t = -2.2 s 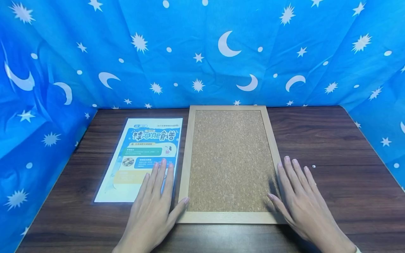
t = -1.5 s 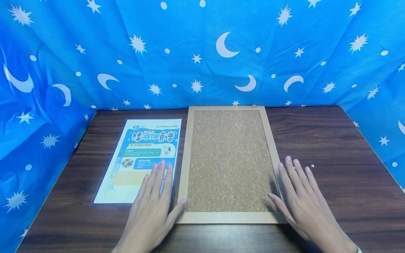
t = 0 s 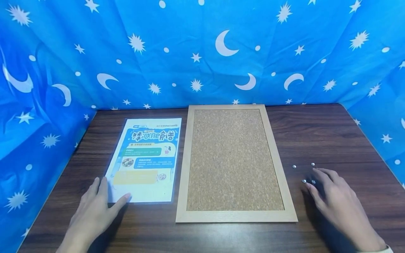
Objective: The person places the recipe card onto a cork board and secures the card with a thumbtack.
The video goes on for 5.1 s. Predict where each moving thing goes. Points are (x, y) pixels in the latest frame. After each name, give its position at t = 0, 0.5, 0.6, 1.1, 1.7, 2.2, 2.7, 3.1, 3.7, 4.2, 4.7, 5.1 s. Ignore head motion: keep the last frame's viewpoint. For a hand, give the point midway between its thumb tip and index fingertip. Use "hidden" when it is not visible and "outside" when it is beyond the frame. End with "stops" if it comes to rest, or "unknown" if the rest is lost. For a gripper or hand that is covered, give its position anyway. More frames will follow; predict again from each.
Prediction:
laminated recipe card: (141, 157) (141, 157) (141, 157) (141, 157) (139, 157) (133, 149) (140, 144) (141, 131) (194, 131) (224, 142) (230, 148) (231, 152)
left hand: (110, 183) (101, 193) (100, 194) (99, 195) (86, 185) (75, 176) (91, 162) (93, 151) (145, 142) (180, 158) (188, 173) (191, 184)
right hand: (298, 176) (299, 180) (299, 180) (304, 181) (305, 181) (303, 178) (297, 173) (293, 171) (288, 166) (285, 163) (278, 161) (267, 158)

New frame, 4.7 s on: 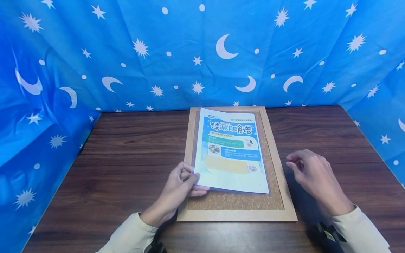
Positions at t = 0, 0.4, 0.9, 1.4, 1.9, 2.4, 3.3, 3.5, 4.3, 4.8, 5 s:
left hand: (189, 172) (192, 183) (188, 183) (185, 172) (198, 160) (207, 165) (207, 166) unknown
right hand: (277, 161) (267, 158) (255, 158) (239, 156) (213, 139) (199, 123) (197, 121) (197, 121) stops

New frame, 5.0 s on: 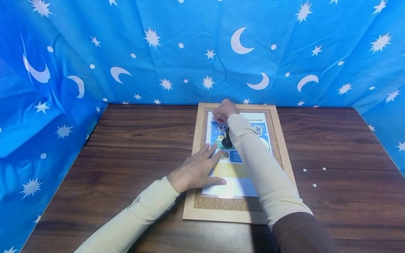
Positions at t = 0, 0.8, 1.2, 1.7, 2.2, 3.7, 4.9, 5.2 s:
silver thumbtack: (324, 169) (324, 169) (324, 169) (324, 169) (324, 169) (313, 160) (267, 140) (261, 135)
right hand: (208, 118) (207, 119) (213, 125) (246, 139) (290, 152) (301, 158) (258, 141) (252, 136)

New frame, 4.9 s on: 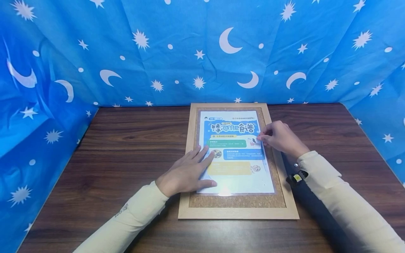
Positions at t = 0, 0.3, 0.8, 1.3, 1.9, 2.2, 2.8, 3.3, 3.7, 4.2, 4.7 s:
silver thumbtack: (258, 138) (252, 132) hidden hidden hidden hidden hidden hidden hidden hidden (251, 117)
right hand: (249, 139) (244, 134) (244, 124) (244, 114) (243, 115) (242, 115) (242, 116) (243, 116) (244, 117) stops

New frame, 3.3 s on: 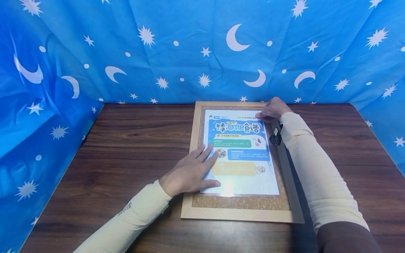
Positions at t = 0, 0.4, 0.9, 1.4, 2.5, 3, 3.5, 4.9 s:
silver thumbtack: (302, 167) (302, 167) (302, 167) (302, 167) (302, 167) (302, 167) (301, 166) (234, 162)
right hand: (249, 116) (250, 116) (249, 116) (253, 116) (288, 147) (290, 163) (290, 165) (225, 161)

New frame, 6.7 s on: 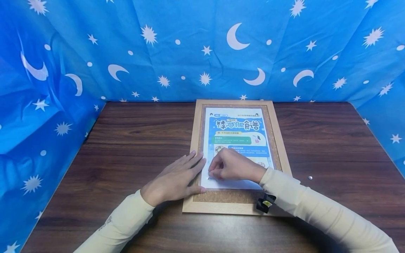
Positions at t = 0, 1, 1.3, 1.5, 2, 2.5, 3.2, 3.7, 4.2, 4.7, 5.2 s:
right hand: (201, 174) (204, 176) (203, 176) (203, 176) (205, 174) (203, 174) (203, 175) (217, 172) (258, 166) (293, 173) (299, 177)

